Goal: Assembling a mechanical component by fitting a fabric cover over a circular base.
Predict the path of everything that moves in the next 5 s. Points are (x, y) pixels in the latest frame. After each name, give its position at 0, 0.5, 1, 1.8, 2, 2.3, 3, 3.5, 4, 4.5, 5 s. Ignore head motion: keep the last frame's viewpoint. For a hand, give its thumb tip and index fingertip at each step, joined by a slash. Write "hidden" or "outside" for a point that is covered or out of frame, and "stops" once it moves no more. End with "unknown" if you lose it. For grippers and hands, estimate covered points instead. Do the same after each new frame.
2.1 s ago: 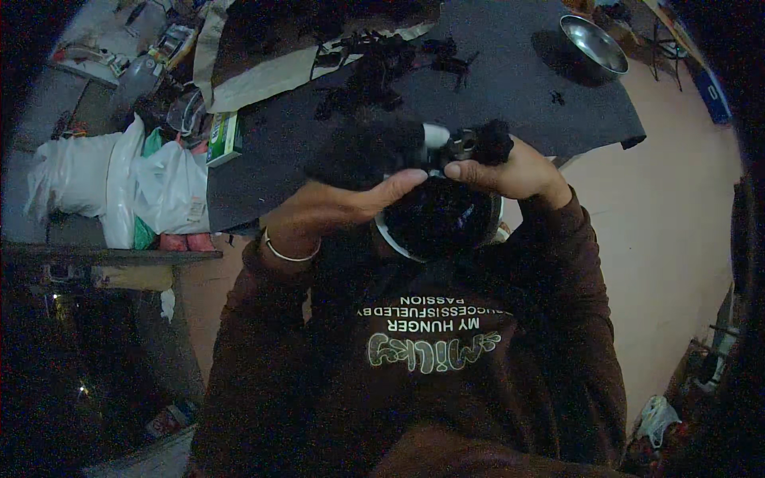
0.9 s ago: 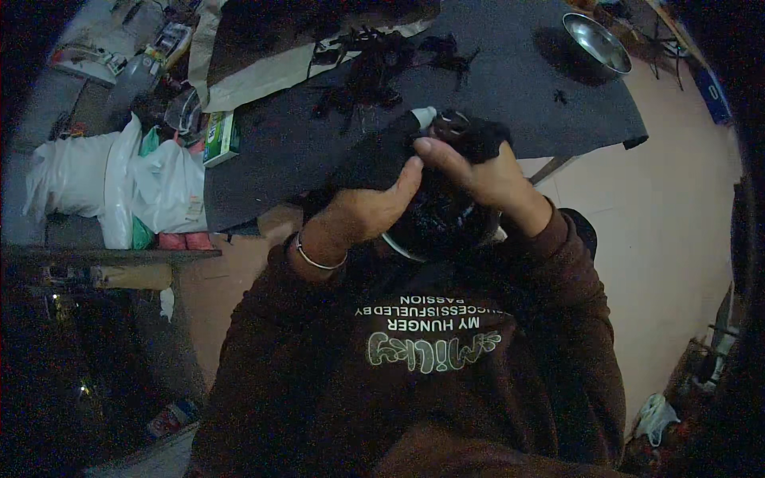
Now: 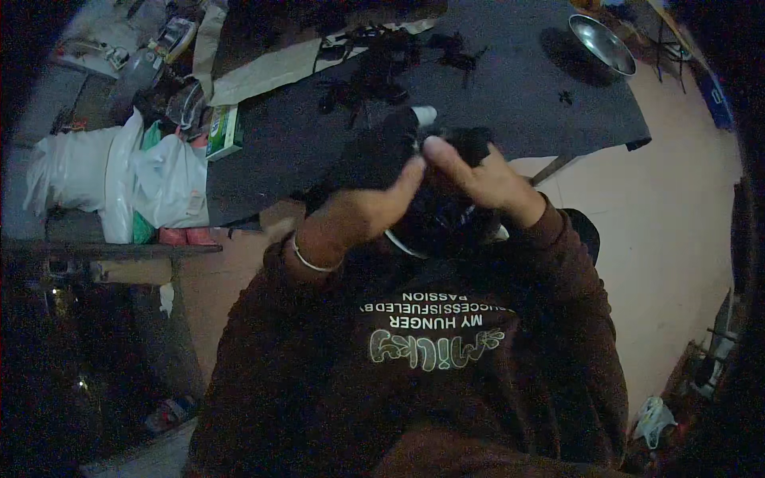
small metal cutter: (440, 135) (445, 149) (465, 141) (451, 131) (442, 137) (433, 147) (475, 67) (482, 138) (446, 181) (434, 140) (441, 123)
black plastic piece: (417, 141) (395, 118) (428, 174) (423, 150) (420, 146) (418, 156) hidden hidden hidden hidden hidden
black plastic piece: (457, 57) (457, 57) (457, 57) (457, 57) (457, 57) (457, 57) (460, 71) (467, 187) (426, 142) (418, 136) (416, 127)
left hand: (417, 156)/(410, 129) (399, 137)/(397, 136) (423, 191)/(425, 164) (401, 185)/(412, 168) (404, 178)/(417, 161) (404, 176)/(417, 164) (410, 171)/(395, 141) (439, 194)/(451, 157) (406, 153)/(408, 128) (412, 152)/(411, 133) (415, 146)/(407, 129)
right hand: (429, 148)/(430, 163) (438, 169)/(431, 153) (429, 155)/(431, 146) (433, 160)/(443, 159) (437, 153)/(449, 168) (426, 157)/(436, 174) (490, 96)/(498, 94) (469, 163)/(467, 154) (424, 174)/(422, 157) (435, 153)/(444, 162) (430, 142)/(426, 148)

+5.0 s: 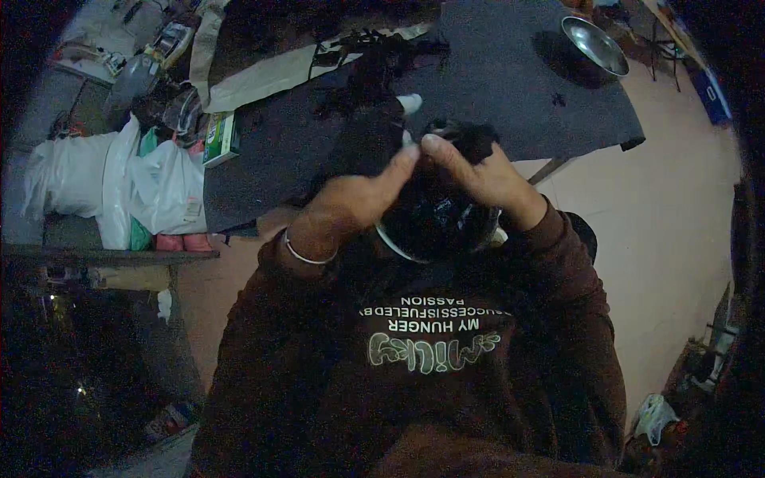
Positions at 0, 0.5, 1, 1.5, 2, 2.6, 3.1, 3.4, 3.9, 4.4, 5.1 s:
small metal cutter: (439, 127) (467, 139) (427, 142) (443, 118) (431, 141) (412, 180) (423, 124) (401, 153) (407, 156) (413, 159) (415, 145)
black plastic piece: (415, 131) (411, 141) (412, 151) hidden hidden hidden hidden hidden hidden hidden hidden
black plastic piece: hidden hidden hidden hidden (385, 93) (398, 158) (390, 167) (378, 160) (379, 156) (367, 159) (375, 168)
left hand: (414, 150)/(405, 133) (391, 148)/(386, 144) (397, 165)/(396, 139) (395, 187)/(384, 162) (377, 157)/(361, 156) (374, 148)/(404, 154) (382, 180)/(386, 157) (373, 185)/(372, 159) (367, 187)/(362, 158) (366, 179)/(366, 160) (369, 188)/(371, 163)
right hand: (428, 146)/(424, 152) (438, 153)/(432, 136) (422, 157)/(430, 168) (436, 145)/(446, 146) (415, 105)/(421, 108) (420, 172)/(396, 145) (397, 155)/(399, 148) (391, 167)/(410, 182) (394, 161)/(401, 179) (393, 186)/(392, 174) (382, 176)/(396, 178)

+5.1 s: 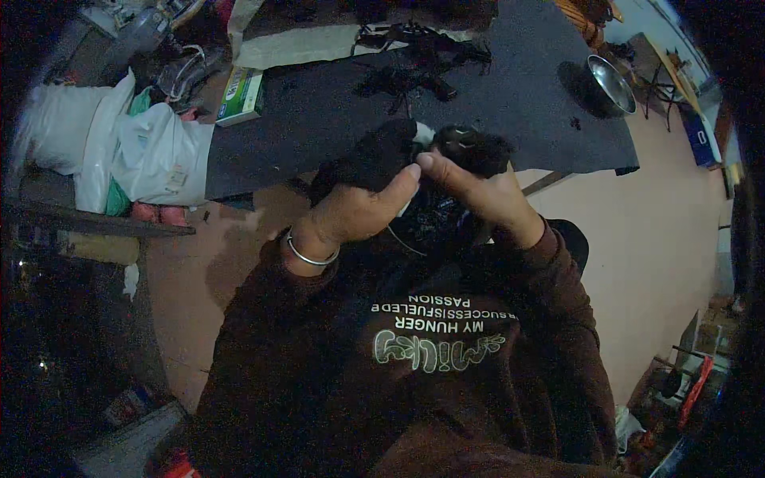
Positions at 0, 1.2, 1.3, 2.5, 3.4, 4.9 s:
small metal cutter: (460, 137) (429, 152) (426, 150) (449, 164) hidden (424, 140)
black plastic piece: (440, 88) (440, 88) (440, 88) (424, 134) (421, 129) (402, 131)
left hand: (411, 170)/(414, 147) (405, 183)/(409, 165) (404, 183)/(407, 166) (414, 154)/(415, 134) (415, 146)/(421, 126) (405, 154)/(402, 137)
right hand: (426, 160)/(434, 165) (419, 158)/(411, 171) (417, 159)/(415, 173) (430, 171)/(433, 146) (422, 138)/(425, 166) (417, 147)/(432, 178)

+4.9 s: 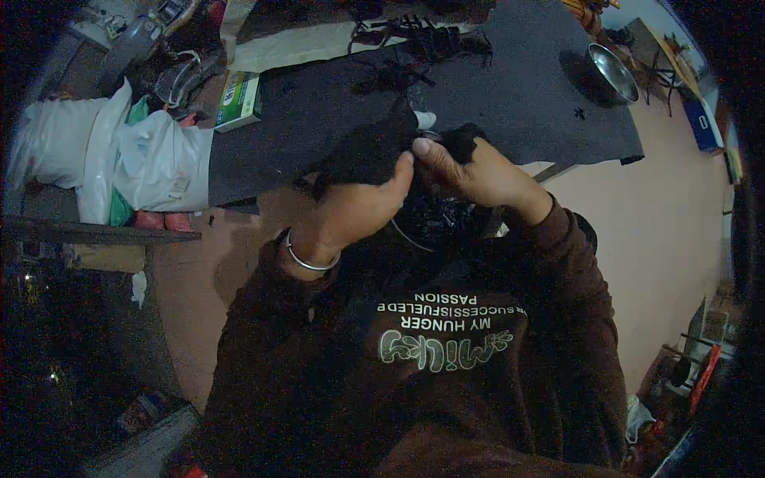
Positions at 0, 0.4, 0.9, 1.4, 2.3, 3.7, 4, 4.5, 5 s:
small metal cutter: (429, 136) (447, 141) (468, 147) (443, 134) hidden (471, 142) (467, 237) (458, 202) (424, 188)
black plastic piece: (408, 129) (413, 143) (411, 132) (418, 151) hidden hidden hidden hidden hidden
black plastic piece: (390, 76) (390, 76) (390, 76) (390, 76) (388, 82) (444, 157) (458, 175) (440, 201) (399, 201)
left hand: (412, 153)/(408, 134) (411, 158)/(413, 134) (403, 153)/(402, 147) (406, 171)/(409, 157) (412, 151)/(406, 141) (446, 184)/(451, 145) (392, 206)/(391, 185) (431, 216)/(442, 179) (395, 217)/(402, 192)
right hand: (423, 144)/(438, 174) (423, 148)/(416, 163) (442, 164)/(438, 144) (432, 157)/(439, 161) (422, 101)/(424, 95) (447, 171)/(454, 163) (456, 222)/(456, 192) (450, 214)/(446, 207) (409, 200)/(410, 209)

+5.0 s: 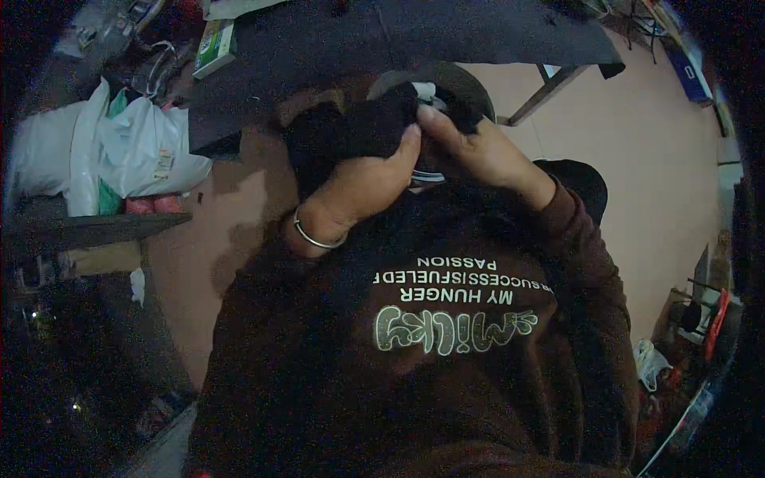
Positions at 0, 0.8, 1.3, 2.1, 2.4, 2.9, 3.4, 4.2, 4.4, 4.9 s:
small metal cutter: (439, 105) (422, 110) (444, 116) (454, 113) (480, 98) hidden hidden (545, 164) (539, 162) (525, 157)
black plastic piece: (418, 112) (406, 117) (391, 91) (438, 122) (469, 104) hidden hidden hidden hidden hidden
left hand: (415, 129)/(420, 103) (410, 134)/(411, 108) (394, 105)/(396, 120) (431, 135)/(423, 131) (473, 134)/(446, 128) (462, 140)/(436, 151) (515, 163)/(500, 152) (447, 174)/(434, 169) (448, 178)/(439, 166) (480, 167)/(472, 153)
right hand: (425, 116)/(424, 131) (407, 120)/(406, 129) (431, 132)/(427, 115) (448, 125)/(450, 126) (482, 116)/(477, 104) (532, 216)/(530, 211) (539, 191)/(536, 184) (550, 186)/(548, 177) (524, 214)/(521, 211) (524, 185)/(521, 180)

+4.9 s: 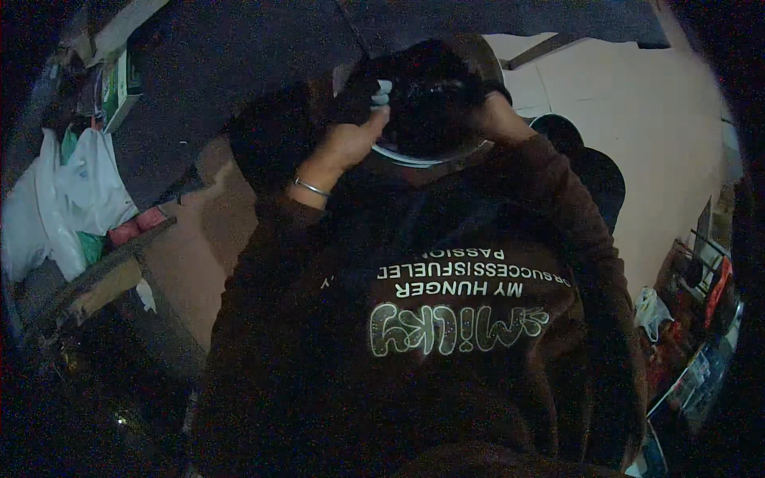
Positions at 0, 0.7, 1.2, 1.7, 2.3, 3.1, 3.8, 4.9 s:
small metal cutter: (447, 86) (567, 98) hidden hidden hidden (444, 153) (505, 77) (455, 123)
black plastic piece: hidden hidden hidden hidden (420, 87) (446, 101) (443, 55) (436, 120)
left hand: (382, 112)/(377, 97) (354, 101)/(342, 108) (391, 116)/(376, 108) (401, 151)/(397, 147) (421, 89)/(408, 106) (409, 87)/(436, 77) (447, 118)/(448, 84) (428, 143)/(433, 104)
right hand: (450, 117)/(448, 110) (546, 99)/(546, 81) (576, 194)/(586, 180) (576, 178)/(578, 169) (541, 161)/(546, 142) (446, 129)/(428, 91) (457, 111)/(449, 78) (459, 147)/(451, 139)

